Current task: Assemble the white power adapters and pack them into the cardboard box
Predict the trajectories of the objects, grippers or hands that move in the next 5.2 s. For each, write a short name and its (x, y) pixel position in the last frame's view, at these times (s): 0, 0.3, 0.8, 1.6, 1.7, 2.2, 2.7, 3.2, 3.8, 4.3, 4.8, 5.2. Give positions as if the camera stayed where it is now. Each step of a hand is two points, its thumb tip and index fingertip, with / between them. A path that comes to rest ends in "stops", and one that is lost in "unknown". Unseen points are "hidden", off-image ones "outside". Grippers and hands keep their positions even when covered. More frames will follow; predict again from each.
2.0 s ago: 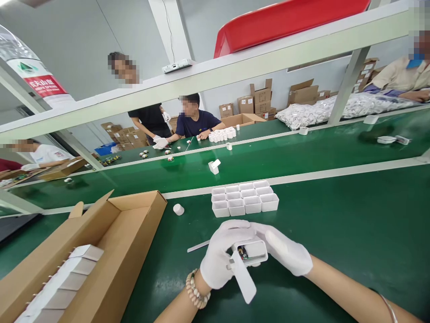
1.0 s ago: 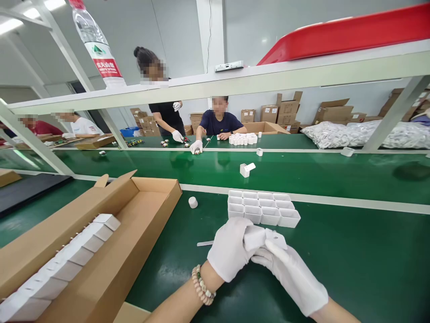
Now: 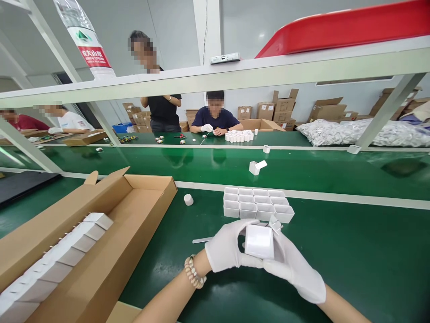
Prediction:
white power adapter: (259, 241) (262, 251) (262, 260) (261, 254) (260, 255) (260, 240) (262, 243) (253, 250) (262, 252) (262, 255) (252, 250) (250, 246)
left hand: (265, 272)/(262, 222) (268, 275)/(266, 230) (275, 283)/(274, 253) (271, 287)/(266, 236) (270, 291)/(266, 238) (270, 254)/(259, 244) (266, 252)/(261, 240) (264, 255)/(267, 231) (267, 257)/(263, 256) (266, 273)/(264, 249) (266, 264)/(259, 250) (263, 258)/(249, 247)
right hand: (257, 258)/(249, 228) (256, 267)/(253, 241) (256, 273)/(254, 245) (251, 274)/(251, 238) (250, 276)/(250, 239) (260, 240)/(250, 248) (267, 226)/(250, 246) (263, 253)/(250, 232) (259, 267)/(250, 229) (252, 262)/(243, 238) (244, 255)/(242, 259) (244, 261)/(242, 240)

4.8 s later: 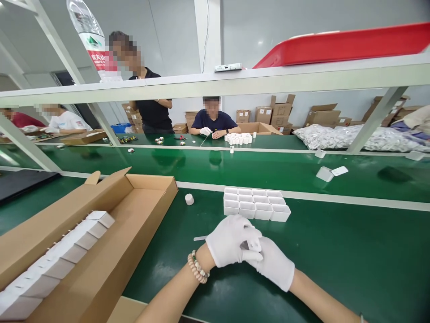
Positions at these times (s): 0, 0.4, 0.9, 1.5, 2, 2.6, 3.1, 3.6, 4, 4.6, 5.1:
white power adapter: (252, 246) (250, 242) (244, 252) (233, 262) (229, 264) (219, 262) (223, 256) (154, 269) (176, 278) (173, 292) (193, 292)
left hand: (265, 258)/(258, 246) (262, 253)/(249, 243) (256, 235)/(241, 241) (244, 252)/(243, 243) (230, 255)/(228, 261) (226, 283)/(220, 252) (232, 265)/(235, 245) (164, 285)/(171, 275) (185, 283)/(188, 274) (173, 281)/(178, 272) (181, 266)/(195, 254)
right hand: (245, 251)/(242, 254) (245, 256)/(243, 236) (262, 272)/(244, 250) (248, 277)/(230, 263) (230, 278)/(213, 266) (229, 269)/(222, 270) (230, 266)/(228, 273) (239, 259)/(236, 261) (241, 262)/(237, 263) (240, 261)/(237, 261) (240, 269)/(235, 269)

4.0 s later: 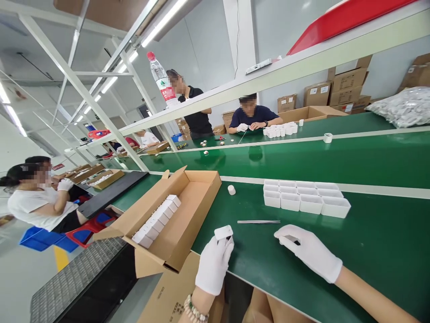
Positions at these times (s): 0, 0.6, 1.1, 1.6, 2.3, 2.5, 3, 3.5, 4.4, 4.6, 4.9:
white power adapter: (224, 237) (223, 245) (237, 244) (279, 251) (282, 236) (283, 235) (278, 232) (287, 231) (290, 225) (287, 230) (290, 234)
left hand: (231, 241)/(233, 237) (222, 237)/(225, 234) (228, 225)/(238, 221) (288, 261)/(288, 243) (276, 232)/(275, 235) (267, 235)/(267, 235) (280, 226)/(276, 219) (288, 223)/(288, 224) (289, 222)/(278, 229) (290, 221)/(280, 230) (293, 225)/(286, 240)
right hand: (280, 237)/(277, 238) (279, 237)/(276, 238) (278, 241)/(274, 242) (275, 272)/(264, 247) (274, 246)/(273, 240) (278, 230)/(281, 233) (273, 242)/(269, 231) (277, 231)/(275, 221) (284, 230)/(280, 214) (280, 231)/(275, 219) (282, 236)/(274, 223)

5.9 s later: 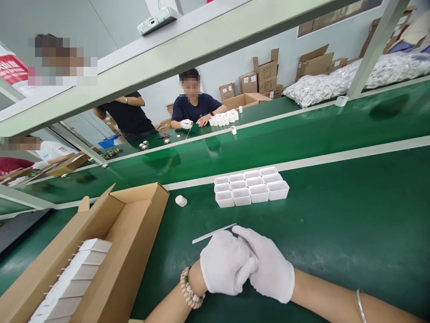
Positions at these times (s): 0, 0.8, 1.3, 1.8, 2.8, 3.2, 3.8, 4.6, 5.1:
white power adapter: (249, 252) (247, 242) (250, 240) (246, 242) (248, 244) (247, 244) (248, 244) (247, 239) (239, 244)
left hand: (249, 266)/(238, 271) (254, 252)/(241, 252) (259, 265)/(256, 225) (252, 255)/(251, 223) (255, 255)/(249, 227) (253, 253)/(248, 228) (251, 252)/(252, 229) (250, 249)/(246, 223) (255, 263)/(240, 228)
right hand: (241, 264)/(233, 231) (241, 247)/(236, 229) (240, 234)/(239, 226) (237, 251)/(229, 228) (236, 255)/(239, 207) (238, 251)/(239, 207) (237, 251)/(239, 209) (242, 241)/(245, 207) (247, 236)/(248, 224)

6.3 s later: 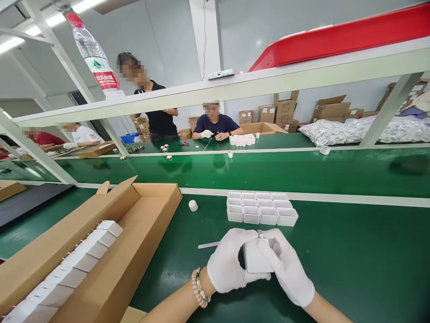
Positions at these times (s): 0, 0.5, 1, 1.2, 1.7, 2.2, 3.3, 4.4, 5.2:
left hand: (270, 285)/(258, 236) (265, 272)/(260, 238) (268, 279)/(260, 236) (269, 283)/(258, 235) (268, 285)/(257, 233) (268, 280)/(261, 233) (264, 272)/(270, 238) (269, 266)/(269, 239) (269, 267)/(265, 234)
right hand: (261, 240)/(261, 243) (250, 261)/(259, 236) (260, 240)/(267, 247) (269, 233)/(272, 250) (266, 234)/(267, 247) (252, 250)/(261, 244) (251, 266)/(258, 238) (256, 250)/(258, 225) (253, 253)/(257, 224)

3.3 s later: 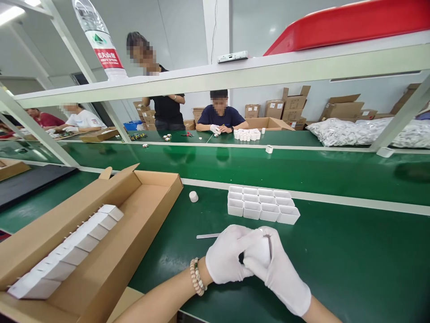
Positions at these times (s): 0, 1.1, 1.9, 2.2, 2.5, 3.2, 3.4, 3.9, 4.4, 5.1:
left hand: (261, 266)/(270, 234) (267, 261)/(270, 235) (266, 262)/(266, 230) (264, 260)/(268, 233) (266, 276)/(258, 223) (260, 281)/(260, 230) (262, 282)/(263, 231) (263, 281)/(258, 221) (266, 276)/(267, 230) (261, 263)/(269, 235)
right hand: (248, 259)/(257, 233) (254, 244)/(258, 220) (251, 247)/(257, 219) (247, 247)/(253, 221) (254, 246)/(250, 225) (259, 246)/(255, 249) (263, 241)/(256, 250) (270, 227)/(260, 250) (254, 244)/(249, 234) (246, 255)/(252, 221)

